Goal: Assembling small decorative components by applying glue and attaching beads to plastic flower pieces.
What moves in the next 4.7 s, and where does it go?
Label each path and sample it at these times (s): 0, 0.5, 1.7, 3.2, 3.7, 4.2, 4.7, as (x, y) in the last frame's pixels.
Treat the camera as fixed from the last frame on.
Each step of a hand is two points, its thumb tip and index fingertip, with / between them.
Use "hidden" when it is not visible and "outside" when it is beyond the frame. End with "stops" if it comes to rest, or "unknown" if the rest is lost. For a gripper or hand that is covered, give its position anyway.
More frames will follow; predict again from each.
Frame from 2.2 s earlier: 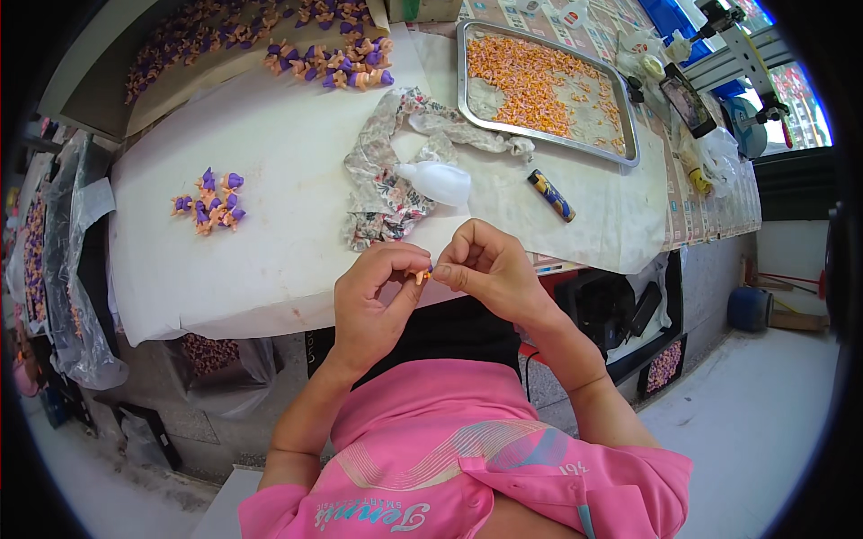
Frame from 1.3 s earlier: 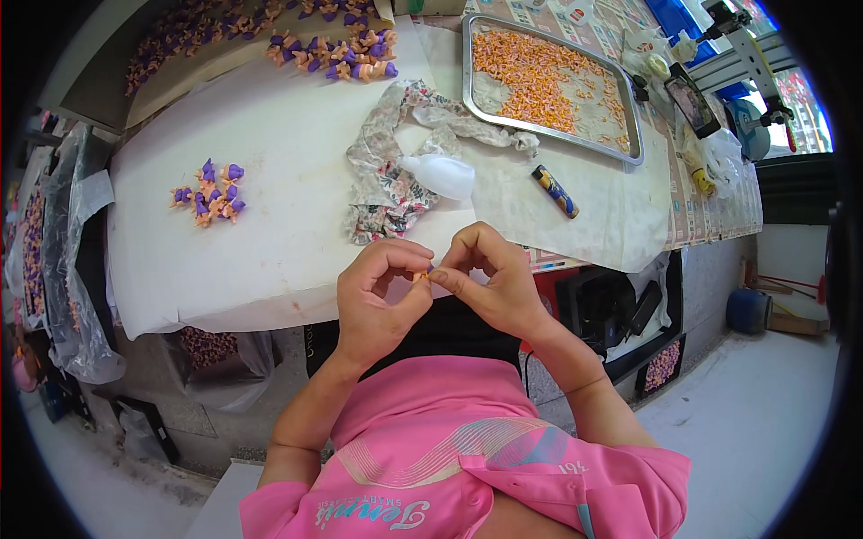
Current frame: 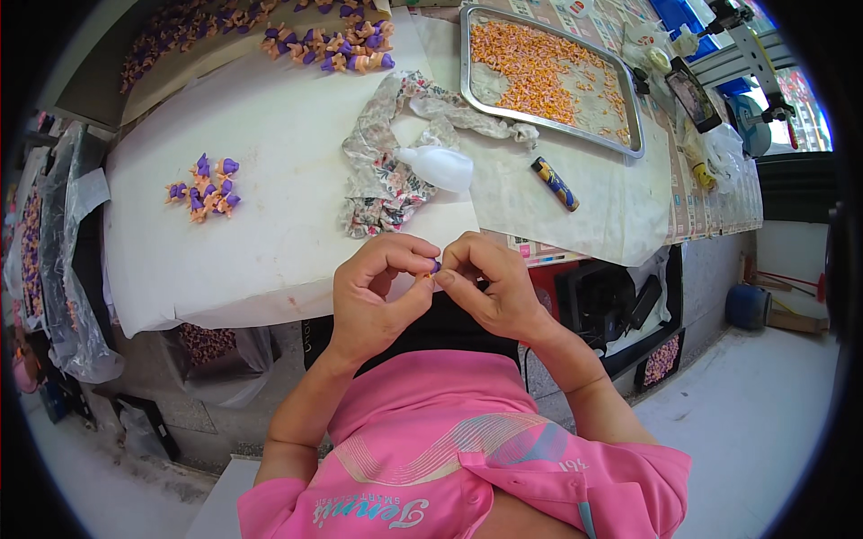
white plastic glue bottle: (441, 167) (441, 167) (463, 162) (508, 227) (500, 249) stops
purple and peach plastic figurine: hidden hidden hidden (350, 215) (390, 236) stops
left hand: (427, 281)/(428, 268) (421, 278)/(420, 259) (264, 123)/(268, 81) (359, 220)/(351, 196) (393, 245)/(384, 224) (397, 243)/(388, 221) (400, 243)/(392, 223)
right hand: (441, 278)/(450, 273) (438, 271)/(438, 258) (474, 180)/(491, 140) (490, 249)/(506, 206) (488, 284)/(512, 232) (473, 271)/(500, 225) (483, 268)/(507, 227)

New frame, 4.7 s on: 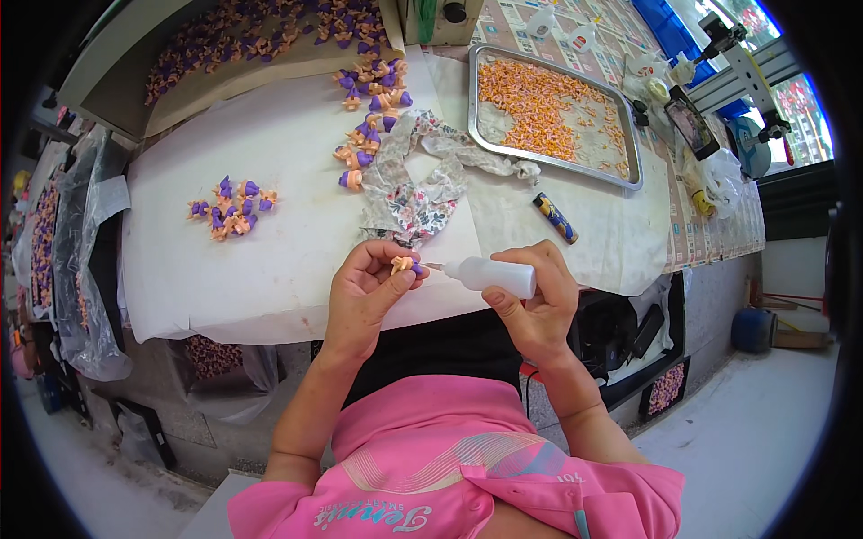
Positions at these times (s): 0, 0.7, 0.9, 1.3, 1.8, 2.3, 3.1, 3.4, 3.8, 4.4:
white plastic glue bottle: (495, 276) (447, 221) (457, 211) stops
purple and peach plastic figurine: (407, 265) (420, 279) (423, 277) (444, 287) (483, 310) (481, 305) (435, 292) (428, 297) (424, 300) (435, 311)
tiny orange plastic piece: hidden hidden hidden hidden hidden hidden (465, 285) (444, 296) (432, 301) (443, 307)
left hand: (411, 271)/(405, 254) (428, 286)/(420, 263) (434, 287)/(424, 263) (454, 297)/(445, 272) (509, 322)/(498, 299) (509, 314)/(498, 292) (442, 300)/(434, 278) (429, 303)/(425, 282) (428, 307)/(425, 287) (435, 317)/(434, 297)
right hand: (479, 292)/(500, 259) (485, 228)/(496, 203) (529, 187)/(534, 168) (551, 110)/(553, 109) (579, 127)/(574, 123) (609, 167)/(608, 163) (473, 288)/(460, 277) (455, 297)/(448, 282) (444, 304)/(437, 293) (451, 306)/(445, 299)

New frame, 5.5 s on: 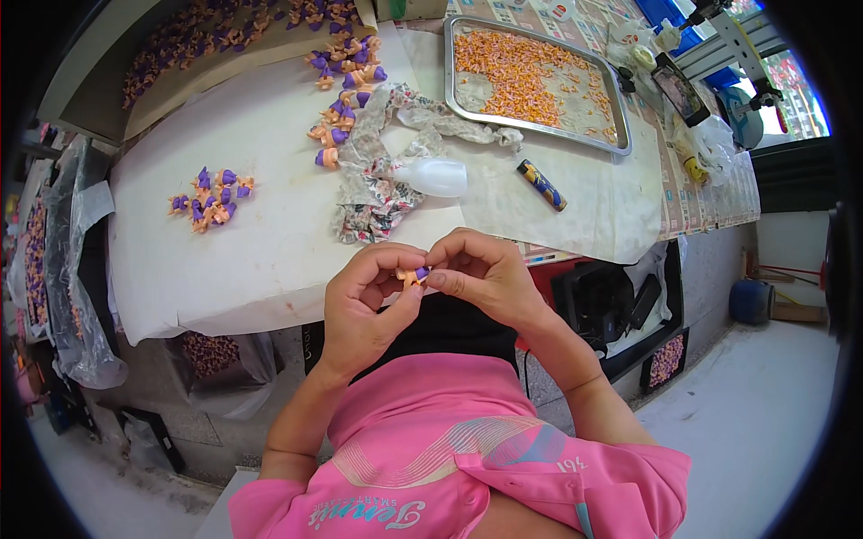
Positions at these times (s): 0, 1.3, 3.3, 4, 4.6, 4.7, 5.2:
white plastic glue bottle: (434, 177) (445, 190) (482, 230) (434, 177) stops
purple and peach plastic figurine: (414, 276) (237, 230) stops
purple and peach plastic figurine: (326, 159) (328, 157) (386, 242) (383, 249) (383, 251) (382, 251) (387, 243)
left hand: (417, 288)/(417, 260) (319, 160)/(324, 139) (379, 246)/(372, 228) (410, 246)/(403, 222) unknown
right hand: (432, 280)/(428, 263) (435, 206)/(445, 167) (456, 246)/(471, 212) (504, 127)/(504, 109) (487, 70)/(487, 66) (484, 69)/(485, 63) (397, 244)/(394, 235)

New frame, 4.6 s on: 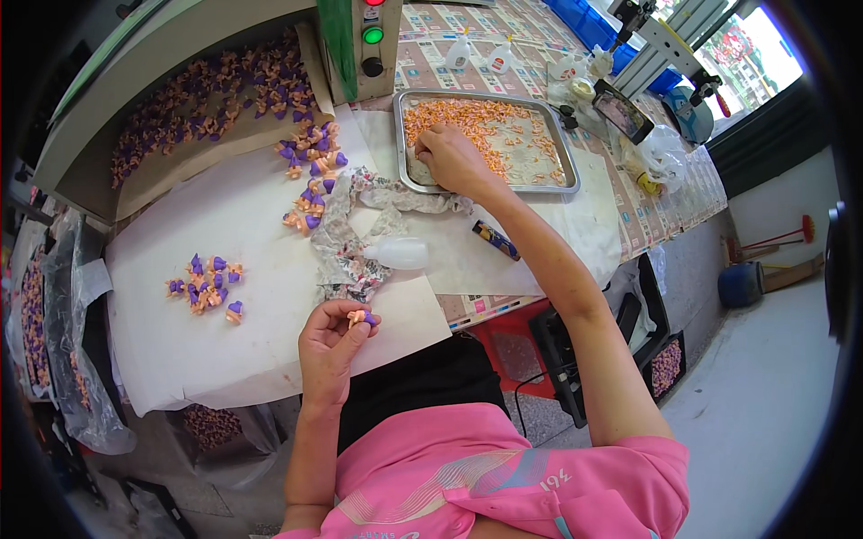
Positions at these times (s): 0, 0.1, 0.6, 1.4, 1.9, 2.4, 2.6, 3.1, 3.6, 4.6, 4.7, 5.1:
white plastic glue bottle: (399, 252) (399, 252) (399, 252) (399, 252) (399, 252) (399, 252) (399, 252) (399, 252) (396, 250) (421, 286) (425, 288) (433, 291)
purple and peach plastic figurine: (360, 319) (358, 320) (347, 318) (345, 329) (341, 326) (345, 332) (349, 334) (276, 308) hidden hidden hidden hidden
right hand: (422, 154)/(422, 150) (419, 155)/(419, 149) (364, 317)/(361, 309) (356, 324)/(353, 320) (349, 322)/(350, 316) (360, 333)/(352, 313) (361, 336)/(354, 314) (383, 297)/(376, 284) (382, 266)/(386, 238) (381, 316)/(392, 282) (384, 318)/(392, 285) (394, 316)/(402, 283)

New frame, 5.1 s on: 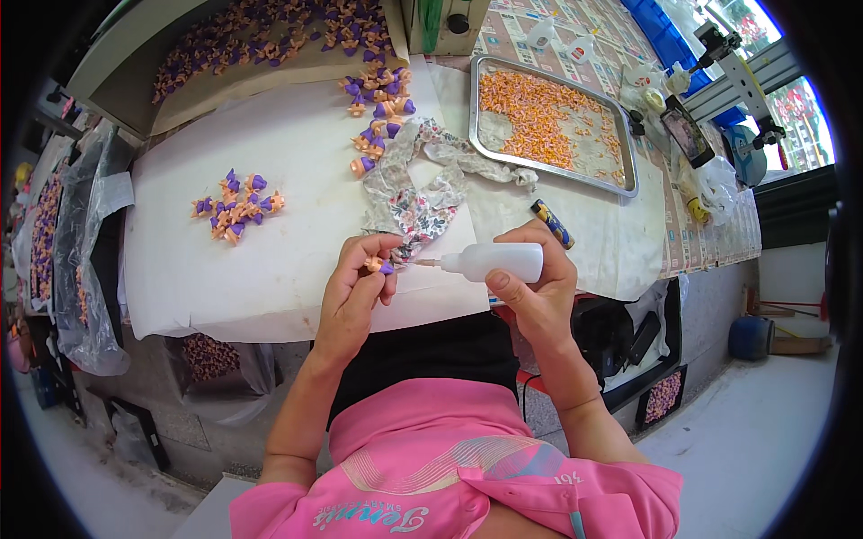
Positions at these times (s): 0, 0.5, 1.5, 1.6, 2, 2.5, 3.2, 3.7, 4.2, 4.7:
white plastic glue bottle: (499, 263) (491, 275) (482, 274) (484, 275) (485, 276) (488, 274) (448, 216) stops
purple and peach plastic figurine: (379, 265) (396, 274) (401, 268) (402, 268) (404, 269) (405, 269) (425, 277) (422, 284) (412, 282) (412, 280)
left hand: (382, 275)/(395, 245) (395, 278)/(402, 253) (402, 273)/(402, 249) (403, 273)/(402, 250) (405, 272)/(405, 251) (405, 276)/(404, 248) (423, 284)/(421, 256) (422, 293)/(419, 263) (412, 287)/(410, 259) (413, 288)/(413, 261)
right hand: (483, 278)/(496, 244) (479, 290)/(494, 260) (467, 288)/(482, 258) (469, 288)/(485, 258) (472, 289)/(490, 260) (478, 287)/(493, 259) (506, 206)/(510, 188) (525, 107)/(523, 100) (530, 123)/(534, 121) (497, 193)/(490, 187)

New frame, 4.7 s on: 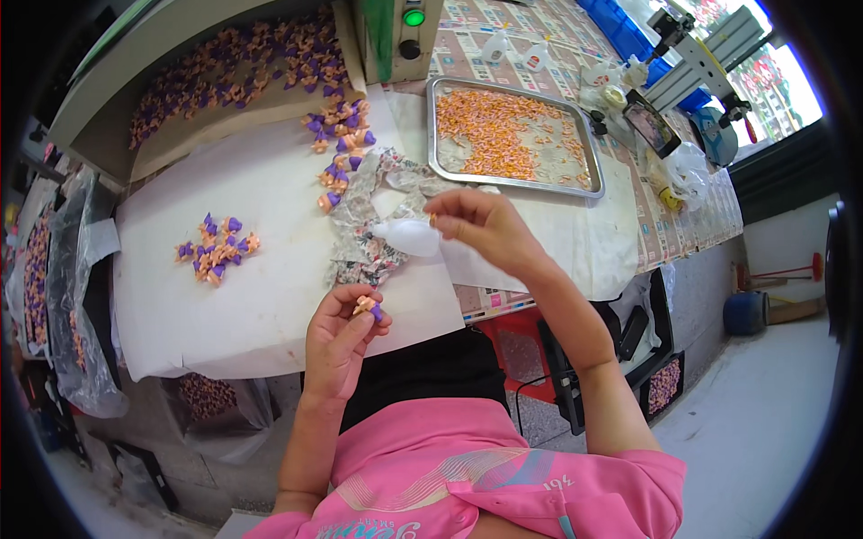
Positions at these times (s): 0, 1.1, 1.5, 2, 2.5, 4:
purple and peach plastic figurine: (368, 307) (367, 313) (377, 313) (380, 313) (382, 315) (389, 314)
tiny orange plastic piece: (433, 217) (375, 315) (382, 315) (382, 318) (381, 321) (389, 320)
left hand: (369, 314)/(367, 290) (373, 320)/(367, 302) (382, 320)/(374, 307) (381, 326)/(376, 311) (381, 327)/(380, 311) (389, 326)/(386, 312)
right hand: (440, 218)/(434, 212) (384, 313)/(389, 300) (393, 315)/(403, 301) (389, 319)/(403, 307) (392, 321)/(410, 313) (400, 321)/(401, 310)

